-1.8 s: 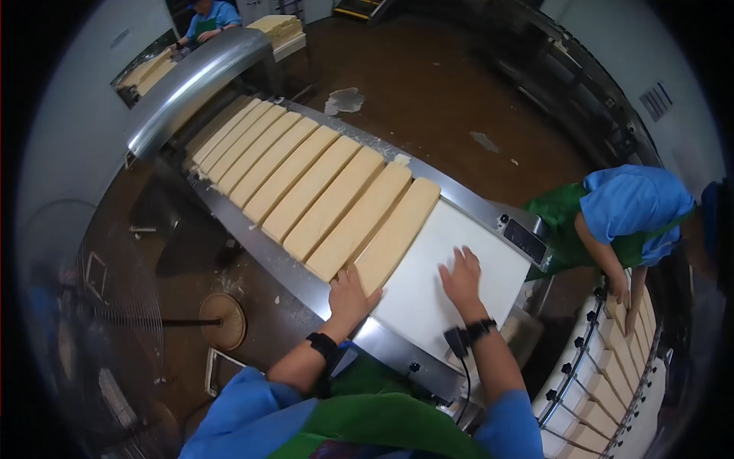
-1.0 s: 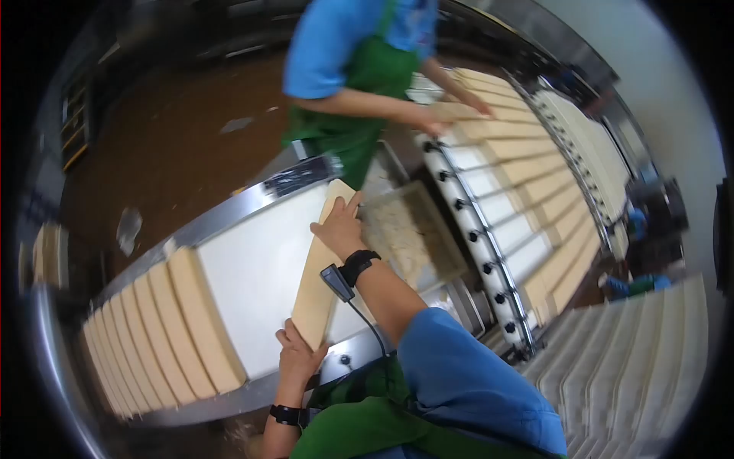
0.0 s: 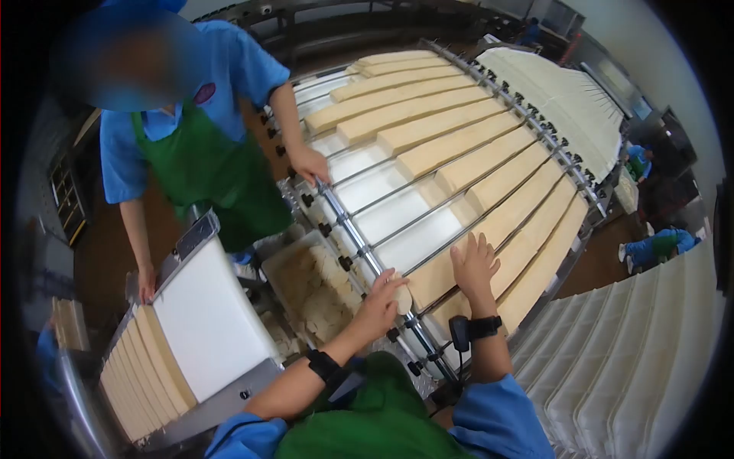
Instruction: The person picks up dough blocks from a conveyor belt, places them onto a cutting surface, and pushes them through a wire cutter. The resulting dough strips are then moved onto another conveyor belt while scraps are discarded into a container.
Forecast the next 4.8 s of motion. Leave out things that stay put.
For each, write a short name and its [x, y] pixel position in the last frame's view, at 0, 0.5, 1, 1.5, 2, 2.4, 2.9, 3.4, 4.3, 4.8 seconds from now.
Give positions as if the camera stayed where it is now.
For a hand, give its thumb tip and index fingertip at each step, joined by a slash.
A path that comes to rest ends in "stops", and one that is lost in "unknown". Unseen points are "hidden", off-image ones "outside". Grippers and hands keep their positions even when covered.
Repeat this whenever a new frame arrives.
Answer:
long dough block: [151, 367] [151, 367] [151, 367] [151, 367] [167, 353] [170, 354] [215, 318] [336, 273] [423, 237] [440, 229]
left hand: [393, 305]/[406, 282] [278, 348]/[277, 342] [268, 371]/[269, 365] [191, 392]/[178, 390] [185, 392]/[165, 399] [186, 390]/[166, 395] [209, 381]/[188, 368] [283, 331]/[259, 297] [381, 272]/[383, 242] [253, 321]/[250, 312]
right hand: [454, 251]/[474, 235] [419, 275]/[434, 247] [371, 288]/[378, 256] [291, 317]/[287, 313] [185, 330]/[181, 318] [136, 338]/[133, 318] [185, 292]/[200, 262] [371, 228]/[407, 223] [448, 206]/[472, 197] [412, 213]/[434, 192]

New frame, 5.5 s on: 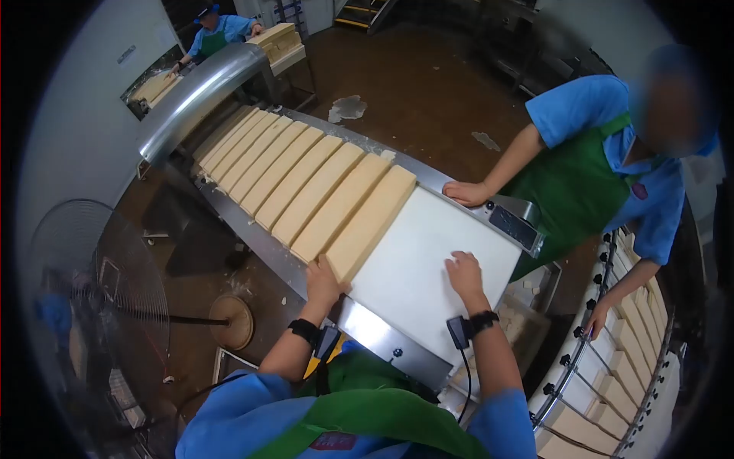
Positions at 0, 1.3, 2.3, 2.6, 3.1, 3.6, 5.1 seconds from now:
long dough block: [369, 224] [543, 357] [582, 396] [591, 402] [595, 408] stops
long dough block: [317, 192] [317, 192] [317, 192] [317, 192] [317, 192] [357, 214] [567, 349]
left hand: [347, 286]/[321, 256] [504, 360]/[528, 333] [572, 392]/[588, 377] [565, 378]/[578, 364] [422, 296]/[413, 275] [333, 267]/[306, 239] [555, 365]/[580, 342]
right hand: [448, 260]/[454, 253] [582, 367]/[589, 383] [602, 403]/[608, 406] [573, 387]/[589, 377] [548, 355]/[567, 342] [417, 240]/[429, 223] [610, 370]/[607, 383]

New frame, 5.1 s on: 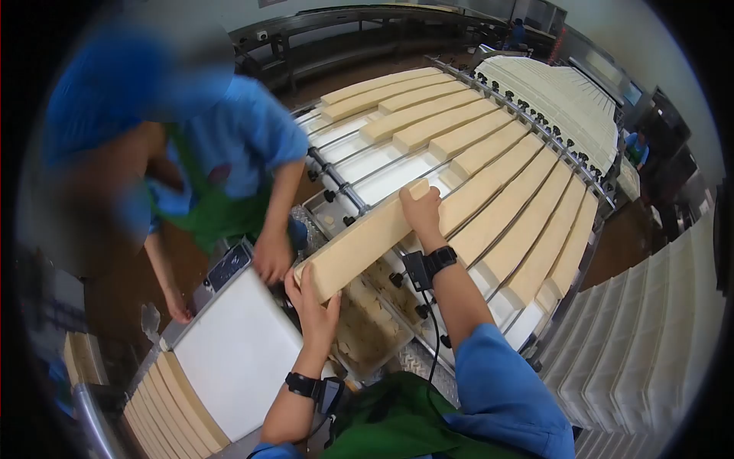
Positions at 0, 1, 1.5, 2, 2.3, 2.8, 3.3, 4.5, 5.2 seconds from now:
long dough block: [362, 240] [424, 186] [428, 187] [429, 186] [430, 187] [429, 186] [428, 186] [432, 184] [441, 179]
left hand: [332, 295]/[305, 265] [373, 224]/[371, 207] [293, 326]/[294, 317] [283, 409]/[279, 404] [299, 412]/[285, 398] [302, 412]/[293, 399] [302, 411]/[293, 399] [299, 411]/[291, 400] [257, 421]/[239, 422]
right hand: [402, 191]/[428, 190] [402, 197]/[404, 185] [380, 223]/[376, 212] [377, 225]/[377, 217] [378, 227]/[375, 218] [380, 227]/[379, 214] [384, 222]/[382, 215] [388, 217]/[406, 197] [370, 227]/[374, 207]

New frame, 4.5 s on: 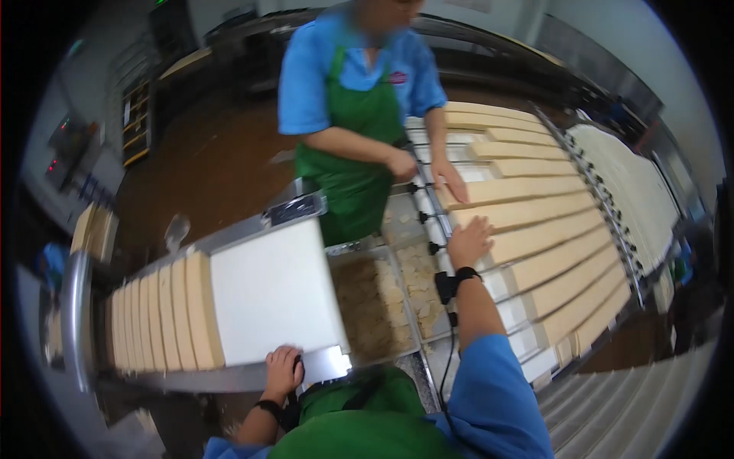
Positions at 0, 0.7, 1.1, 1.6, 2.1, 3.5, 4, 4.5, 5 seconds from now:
long dough block: [203, 310] [203, 310] [202, 310] [206, 310] [277, 292] [545, 375] [553, 373] [570, 360] hidden
left hand: [300, 365]/[298, 352] [254, 358]/[235, 351] [227, 360]/[202, 355] [229, 355]/[207, 353] [268, 353]/[249, 331] [483, 405]/[506, 410] [486, 402]/[507, 406] [499, 393]/[504, 388] [396, 325]/[390, 307]
right hand: [460, 227]/[480, 217] [440, 230]/[451, 214] [274, 277]/[282, 277] [190, 275]/[197, 256] [288, 253]/[312, 231] [570, 344]/[576, 339] [572, 343]/[583, 340] [522, 373]/[541, 356] [497, 330]/[511, 310]

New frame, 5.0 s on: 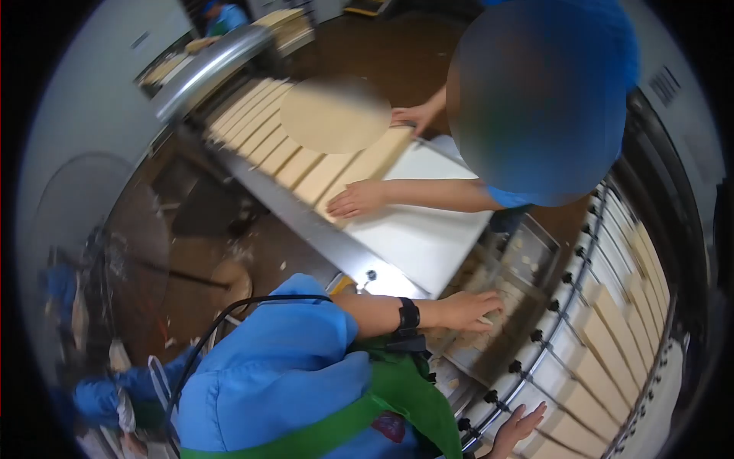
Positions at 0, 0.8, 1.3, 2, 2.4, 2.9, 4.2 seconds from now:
long dough block: [329, 168] [363, 169] [360, 189] [393, 217] [399, 215] [395, 213] [520, 443]
torn dough chunk: hidden [364, 121] [367, 118] [449, 202] [478, 295] hidden hidden
left hand: [488, 327]/[499, 310] [329, 200]/[304, 182] [331, 202]/[309, 180] [357, 209]/[369, 177] [376, 216]/[394, 186] [383, 219]/[373, 181] [503, 438]/[490, 437]
right hand: [522, 408]/[542, 405] [402, 215]/[407, 201] [355, 151]/[357, 129] [430, 205]/[453, 197] [481, 293]/[495, 301] [460, 264]/[482, 255] [538, 447]/[542, 457]

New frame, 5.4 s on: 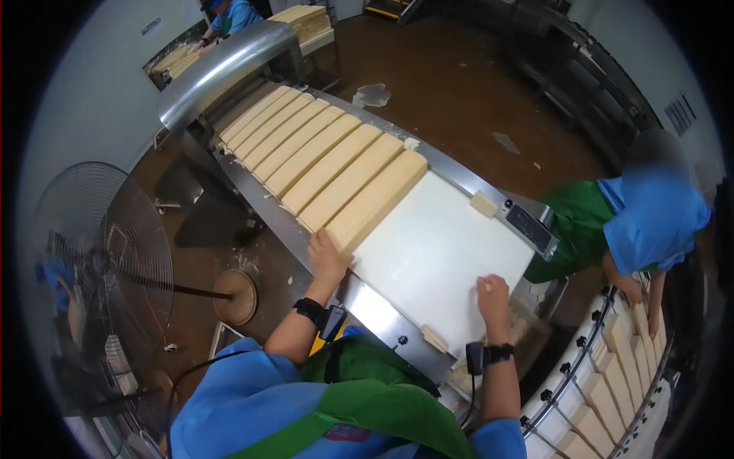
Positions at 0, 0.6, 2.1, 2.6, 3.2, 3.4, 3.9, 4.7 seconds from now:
long dough block: [375, 203] [381, 216] [539, 454] [537, 453] [537, 454] [538, 455] [530, 449] [541, 455]
flat dough offcut: [434, 339] [434, 339] [434, 339] [450, 336] [452, 329] hidden hidden hidden
left hand: [349, 252]/[328, 232] [356, 255]/[336, 220] [525, 450]/[541, 449] [487, 365]/[496, 355] [473, 350]/[481, 338] [493, 367]/[496, 358] [473, 374]/[474, 373] [471, 376]/[471, 375]
right hand: [481, 280]/[484, 278] [392, 162]/[414, 153] [538, 454]/[554, 456] [513, 450]/[523, 448] [515, 449]/[525, 447] [518, 449]/[527, 446] [518, 450]/[526, 447] [528, 452]/[537, 443]

